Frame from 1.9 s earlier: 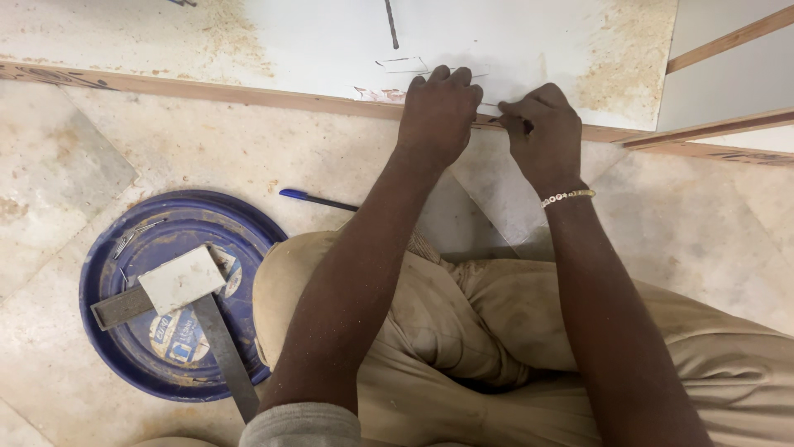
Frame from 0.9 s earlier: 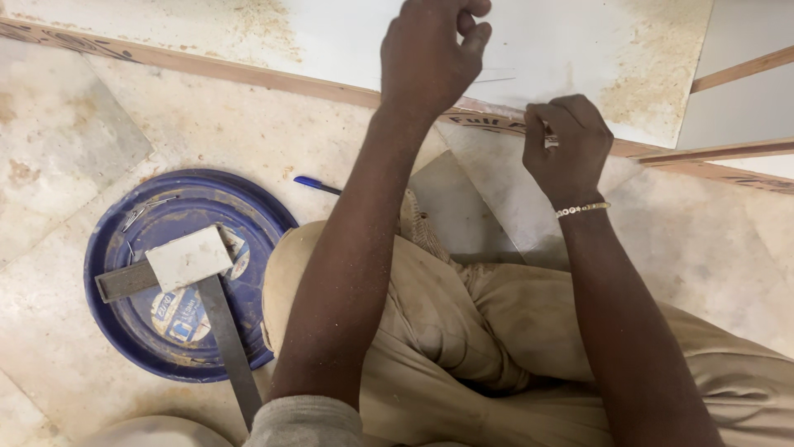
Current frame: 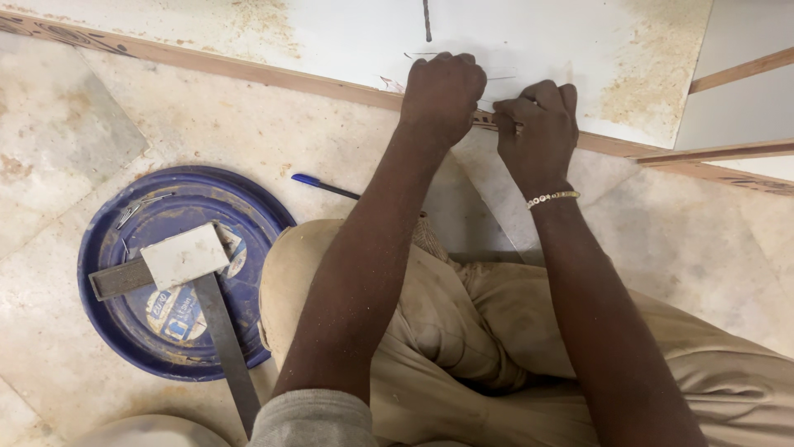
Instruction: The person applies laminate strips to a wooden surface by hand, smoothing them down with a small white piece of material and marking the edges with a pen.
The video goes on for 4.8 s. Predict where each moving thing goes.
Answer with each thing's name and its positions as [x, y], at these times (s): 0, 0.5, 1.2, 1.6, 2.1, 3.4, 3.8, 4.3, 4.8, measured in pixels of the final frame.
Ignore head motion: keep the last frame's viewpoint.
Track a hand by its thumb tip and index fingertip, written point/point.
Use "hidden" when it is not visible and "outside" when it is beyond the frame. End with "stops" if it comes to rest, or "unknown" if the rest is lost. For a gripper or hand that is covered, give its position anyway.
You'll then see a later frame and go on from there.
long white laminate strip: [499, 75] [499, 75] [499, 75] [499, 75] [499, 75] [507, 44] [519, 14] [535, 34] [545, 43]
left hand: [459, 97]/[468, 95] [469, 104]/[475, 93] [464, 108]/[467, 108] [504, 69]/[496, 38] outside [486, 63]/[482, 46] [498, 47]/[483, 39] [516, 54]/[500, 50] [519, 28]/[503, 48]
right hand: [501, 114]/[498, 109] [502, 121]/[502, 105] [491, 115]/[493, 113] [530, 118]/[534, 79] [515, 69]/[518, 53] [502, 57]/[500, 50] [486, 90]/[520, 26] [524, 67]/[540, 19] [532, 66]/[540, 30]

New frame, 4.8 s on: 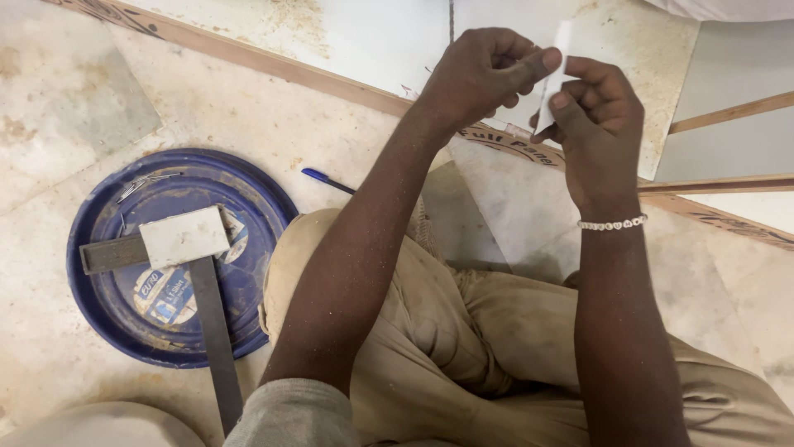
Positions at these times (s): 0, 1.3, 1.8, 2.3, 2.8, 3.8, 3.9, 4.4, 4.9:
long white laminate strip: [555, 78] [496, 108] [453, 111] [449, 113] [456, 114] [494, 102] [498, 96] [505, 69] [494, 80]
left hand: [548, 60]/[528, 76] [500, 69]/[473, 82] [412, 51]/[402, 37] [406, 74]/[409, 64] [415, 81]/[419, 69] [488, 111]/[473, 105] [489, 105]/[479, 100] [493, 81]/[484, 80] [476, 83]/[472, 89]
right hand: [556, 95]/[566, 64] [505, 120]/[514, 104] [469, 137]/[476, 116] [468, 136]/[472, 115] [469, 130]/[472, 115] [498, 107]/[501, 95] [497, 106]/[506, 92] [493, 135]/[495, 122] [556, 120]/[556, 114]

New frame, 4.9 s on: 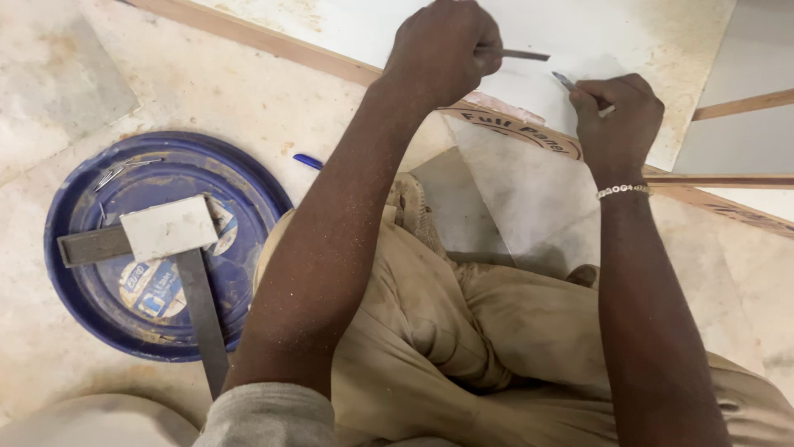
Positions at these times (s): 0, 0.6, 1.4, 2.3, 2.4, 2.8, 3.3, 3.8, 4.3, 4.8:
long white laminate strip: [511, 53] [505, 62] [510, 81] [492, 89] [489, 84] [474, 85] [465, 87] [475, 87] [478, 88] [482, 87]
small metal cutter blade: [567, 83] [573, 111] [588, 119] stops
left hand: [491, 57]/[486, 63] [478, 69]/[479, 74] [496, 72]/[482, 78] [480, 96]/[489, 78] [476, 92]/[484, 66] [380, 61]/[380, 44] [430, 101]/[433, 72] [447, 96]/[441, 78] [452, 89]/[444, 80] [452, 90]/[446, 86]
right hand: [575, 99]/[575, 92] [589, 114]/[587, 110] [606, 121]/[602, 112] [495, 107]/[499, 87] [494, 106]/[498, 86] [493, 107]/[495, 88] [494, 107]/[492, 91] [502, 109]/[498, 94] [501, 98]/[509, 112] [506, 101]/[508, 104]

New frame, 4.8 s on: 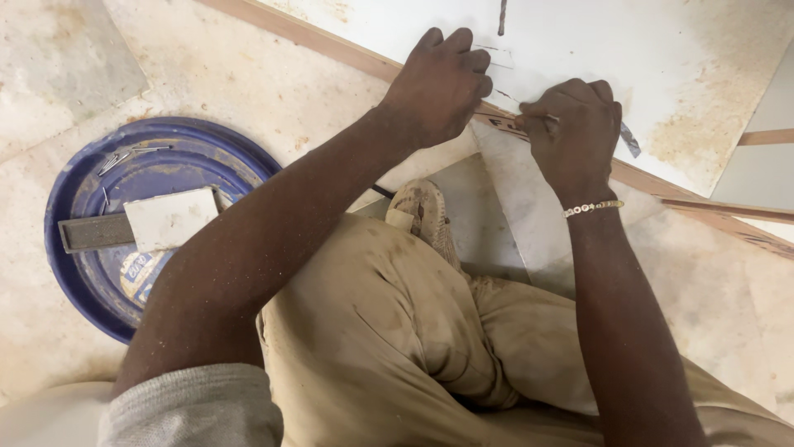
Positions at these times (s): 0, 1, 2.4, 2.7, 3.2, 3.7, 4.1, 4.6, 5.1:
long white laminate strip: [504, 102] [495, 101] [480, 100] [479, 99] [479, 100] [497, 96] [509, 102] [493, 104] [374, 52]
short white laminate strip: [499, 57] [499, 57] [499, 57] [499, 57] [499, 57] [499, 57] [499, 57] [499, 57] [468, 60]
left hand: [473, 103]/[467, 98] [463, 105]/[468, 101] [454, 121]/[466, 87] [448, 135]/[464, 90] [441, 118]/[464, 74] [450, 114]/[457, 82] [466, 105]/[461, 103] [456, 76]/[452, 67] [414, 49]/[402, 43]
right hand: [526, 117]/[529, 120] [509, 138]/[505, 101] [494, 113]/[487, 103] [498, 116]/[488, 104] [499, 119]/[488, 104] [523, 132]/[513, 112] [534, 119]/[532, 115] [521, 137]/[529, 110] [492, 68]/[500, 54]

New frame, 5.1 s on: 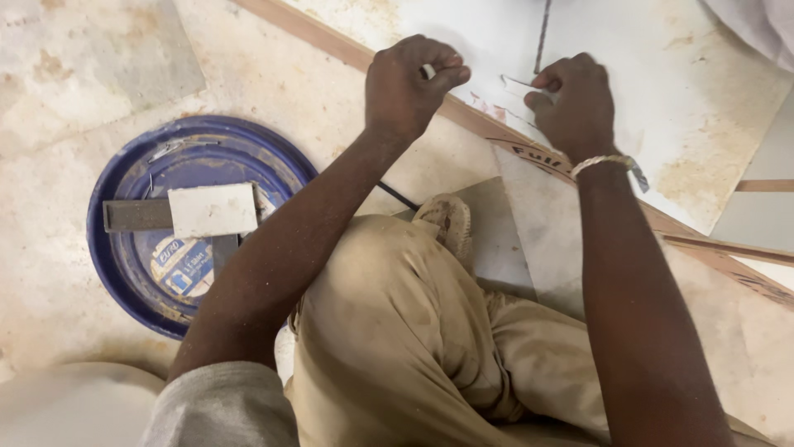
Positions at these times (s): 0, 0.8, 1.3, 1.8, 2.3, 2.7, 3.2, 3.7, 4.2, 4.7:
short white laminate strip: [521, 88] [474, 128] [490, 112] [474, 102] [477, 104] [479, 102] [479, 97] [479, 98] [488, 103] [513, 115]
left hand: [465, 73]/[454, 66] [471, 113]/[467, 123] [465, 115]/[460, 117] [473, 118]/[474, 125] [469, 110]/[472, 121] [467, 109]/[468, 122] [465, 108]/[463, 126] [465, 109]/[464, 125] [478, 113]/[476, 101] [477, 117]/[473, 105]
right hand: [530, 98]/[539, 86] [490, 145]/[492, 134] [509, 125]/[509, 117] [486, 143]/[492, 124] [498, 128]/[495, 116] [499, 126]/[502, 133] [496, 117]/[498, 124] [493, 117]/[493, 119] [502, 116]/[501, 115] [520, 138]/[526, 119]

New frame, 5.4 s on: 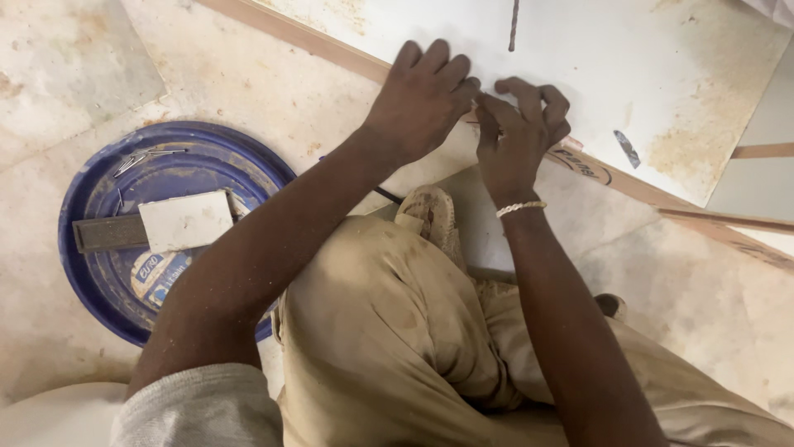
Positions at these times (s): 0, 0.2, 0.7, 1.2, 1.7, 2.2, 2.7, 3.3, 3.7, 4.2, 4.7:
short white laminate strip: [479, 96] [486, 103] [485, 106] [488, 109] [483, 109] [484, 106] [477, 106] [489, 103] [478, 102] [476, 105] [466, 105]
left hand: [460, 105]/[459, 90] [452, 105]/[449, 98] [451, 109]/[446, 105] [459, 112]/[453, 107] [458, 115]/[455, 110] [453, 112]/[455, 105] [448, 109]/[456, 103] [454, 102]/[455, 100] [454, 100]/[458, 98] [455, 110]/[462, 88] [438, 107]/[451, 93]
right hand: [481, 109]/[481, 101] [485, 119]/[499, 90] [507, 118]/[502, 125] [505, 121]/[504, 129] [488, 132]/[487, 110] [505, 125]/[497, 125] [494, 117]/[486, 118] [478, 123]/[490, 94] [489, 115]/[486, 108] [471, 131]/[490, 93] [472, 135]/[475, 99]

